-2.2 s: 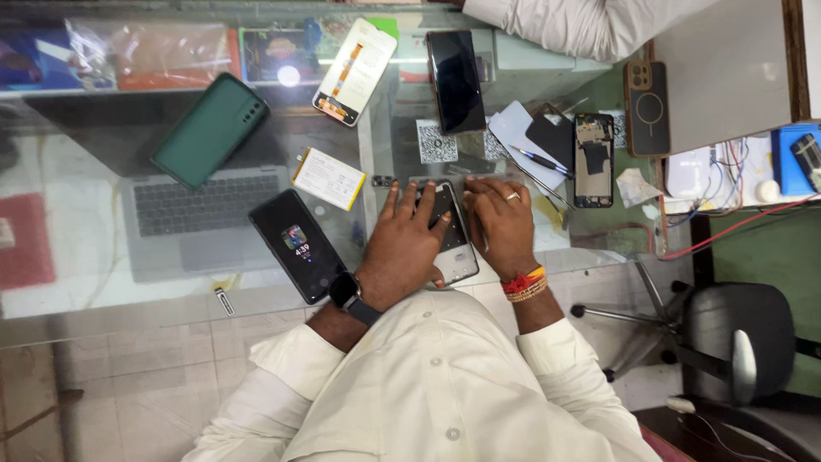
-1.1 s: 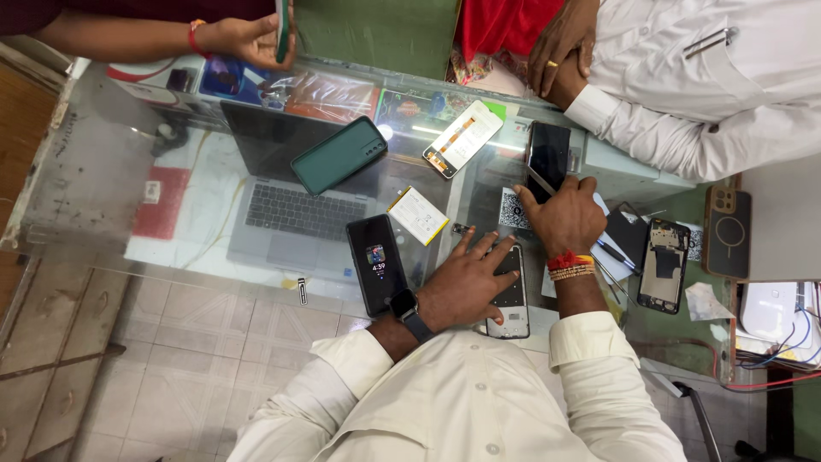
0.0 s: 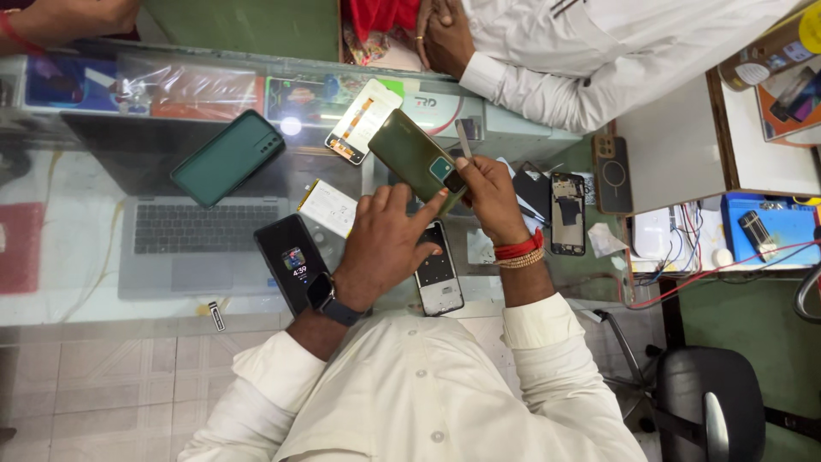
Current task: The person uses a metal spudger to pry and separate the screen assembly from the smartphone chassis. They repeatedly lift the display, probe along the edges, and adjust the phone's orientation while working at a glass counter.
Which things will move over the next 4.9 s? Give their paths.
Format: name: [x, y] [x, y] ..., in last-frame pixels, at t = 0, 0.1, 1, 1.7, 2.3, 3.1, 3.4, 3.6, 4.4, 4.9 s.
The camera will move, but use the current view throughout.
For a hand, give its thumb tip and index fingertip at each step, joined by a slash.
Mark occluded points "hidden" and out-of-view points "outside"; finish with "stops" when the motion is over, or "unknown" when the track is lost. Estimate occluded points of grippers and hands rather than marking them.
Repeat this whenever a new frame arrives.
smartphone with olive-green back: [416, 158] [411, 162] [411, 164] [452, 147] [447, 147] [457, 139] [460, 136] [458, 136] [457, 136] [445, 132]
thin metal spudger tool: [463, 141] [459, 142] hidden [491, 138] [473, 143] [492, 136] [499, 134] [500, 138] [496, 142] [452, 166]
left hand: [436, 252]/[446, 193] [435, 252]/[446, 193] [453, 265]/[439, 208] [272, 164]/[225, 137] [248, 171]/[231, 150] [225, 220]/[260, 179] [201, 245]/[239, 209] [211, 247]/[245, 212] [197, 239]/[218, 198] [209, 249]/[230, 219]
right hand: [461, 159]/[457, 182] [457, 161]/[454, 184] [457, 164]/[452, 187] [482, 141]/[483, 150] [476, 152]/[482, 151] [483, 149]/[488, 153] [493, 143]/[486, 158] [491, 145]/[484, 157] [483, 152]/[482, 147] [467, 176]/[467, 156]

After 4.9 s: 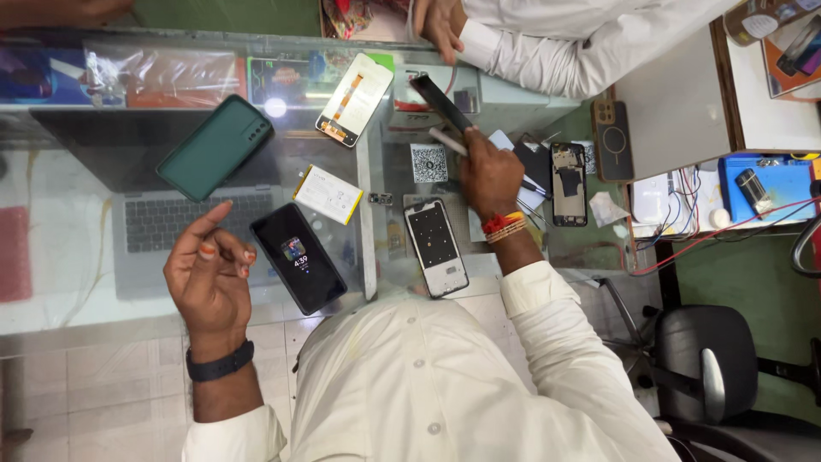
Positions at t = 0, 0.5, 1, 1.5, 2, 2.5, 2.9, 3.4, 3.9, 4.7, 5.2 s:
thin metal spudger tool: [449, 142] [442, 145] [480, 226] [452, 227] [446, 230] [445, 232] [437, 241] [440, 240] [440, 240] [446, 238] [448, 240]
left hand: [207, 246]/[225, 213] [250, 245]/[257, 215] [422, 303]/[421, 261] [424, 299]/[428, 255] [429, 294]/[421, 268] stops
right hand: [464, 152]/[464, 131] [462, 156]/[459, 140] [491, 216]/[472, 221] [429, 220]/[429, 211] [421, 223]/[420, 217] [421, 225]/[420, 219] [418, 224]/[417, 218] [417, 228]/[418, 223] [416, 228]/[418, 223] [423, 224]/[426, 218] [425, 224]/[427, 217]

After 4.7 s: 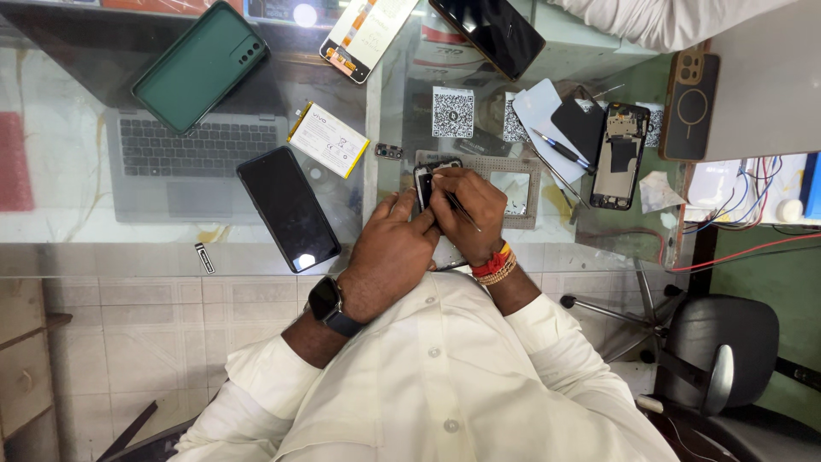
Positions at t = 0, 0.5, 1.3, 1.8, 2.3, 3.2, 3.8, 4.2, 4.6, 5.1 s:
thin metal spudger tool: [459, 207] [462, 209] [457, 203] [466, 200] [463, 200] [462, 198] [462, 198] [460, 199] [472, 196] [492, 203]
left hand: [432, 265]/[428, 231] [433, 263]/[430, 231] [432, 264]/[431, 229] [431, 262]/[435, 223] [432, 262]/[436, 222] [432, 263]/[433, 227] [432, 265]/[433, 227] [431, 261]/[431, 229] [436, 261]/[434, 225] [433, 170]/[435, 175]
right hand: [436, 186]/[439, 181] [438, 187]/[441, 180] [431, 185]/[434, 178] [438, 182]/[440, 177] [436, 183]/[437, 177] [433, 182]/[435, 179] [432, 184]/[434, 179] [436, 181]/[437, 176] [441, 180]/[444, 175] [456, 192]/[460, 186]

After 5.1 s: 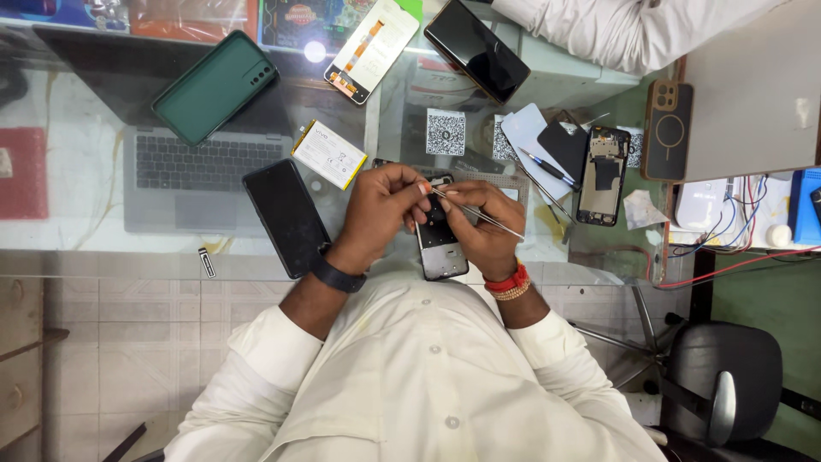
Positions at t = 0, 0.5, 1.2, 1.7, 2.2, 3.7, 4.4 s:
thin metal spudger tool: [481, 214] [493, 215] [474, 213] [452, 194] [471, 201] stops
left hand: [427, 184]/[428, 189] [408, 155]/[388, 158] [397, 199]/[393, 200] [428, 248]/[405, 191] [439, 257]/[428, 200] [429, 290]/[439, 249] [430, 292]/[439, 252]
right hand: [447, 204]/[451, 198] [463, 205]/[468, 200] [447, 206]/[451, 198] [428, 189]/[432, 183] [444, 191]/[448, 186] [442, 201]/[442, 196] [443, 200]/[443, 195]

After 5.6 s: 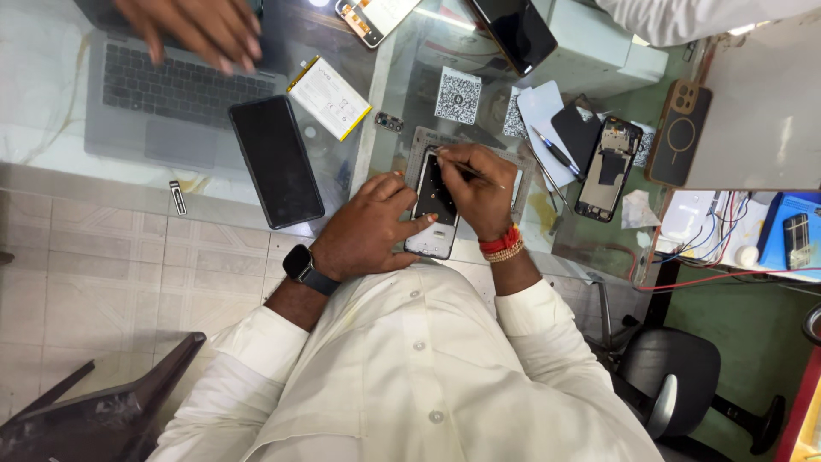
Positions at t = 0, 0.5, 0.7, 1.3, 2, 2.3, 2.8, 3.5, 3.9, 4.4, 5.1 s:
thin metal spudger tool: [471, 171] [463, 194] [464, 187] [461, 186] [468, 179] [468, 180] [464, 180] [461, 225] [457, 227] [510, 189] [541, 213]
left hand: [414, 263]/[431, 222] [418, 263]/[432, 223] [417, 263]/[431, 222] [415, 263]/[429, 222] [413, 261]/[430, 219] [412, 260]/[428, 219] [413, 258]/[424, 220] [413, 264]/[423, 224] [412, 260]/[419, 228] [408, 251]/[415, 229] [442, 228]/[418, 161]
right hand: [445, 166]/[443, 161] [441, 182]/[440, 177] [441, 177]/[441, 170] [441, 166]/[444, 160] [442, 167]/[443, 162] [442, 168]/[443, 162] [440, 165]/[441, 159] [434, 205]/[434, 201] [433, 214]/[433, 212] [476, 174]/[483, 169] [525, 186]/[525, 174]

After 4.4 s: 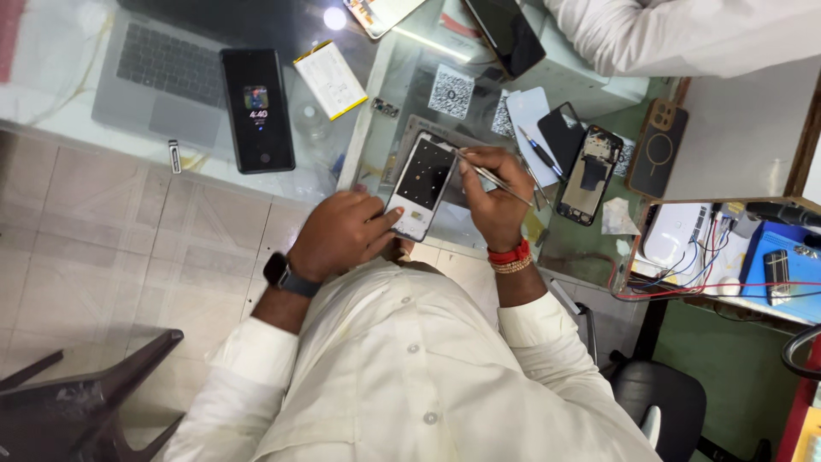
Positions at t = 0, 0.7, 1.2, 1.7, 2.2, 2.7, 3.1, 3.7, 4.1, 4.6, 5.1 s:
black and silver phone chassis: [421, 186] [423, 179] [428, 166] [424, 166] [424, 166] [424, 166] [424, 166] [424, 167] [442, 163] [429, 159] [429, 160]
thin metal spudger tool: [495, 181] [524, 209] [493, 193] [448, 218] [464, 202] [450, 216] [473, 190] [471, 173] [469, 193] [484, 166] [480, 165]
left hand: [393, 236]/[401, 214] [428, 217]/[409, 146] [419, 205]/[411, 160] [397, 203]/[398, 205] [364, 188]/[362, 192] [366, 199]/[371, 201] [343, 175]/[343, 190] [399, 196]/[384, 147] [411, 214]/[402, 146] [415, 210]/[411, 154] [414, 209]/[401, 148]
right hand: [463, 164]/[470, 159] [510, 182]/[511, 170] [477, 172]/[481, 156] [420, 223]/[427, 209] [431, 201]/[435, 193] [425, 223]/[428, 211] [453, 190]/[458, 183] [455, 178]/[460, 164] [443, 180]/[450, 171] [464, 150]/[471, 145] [461, 148]/[469, 143]

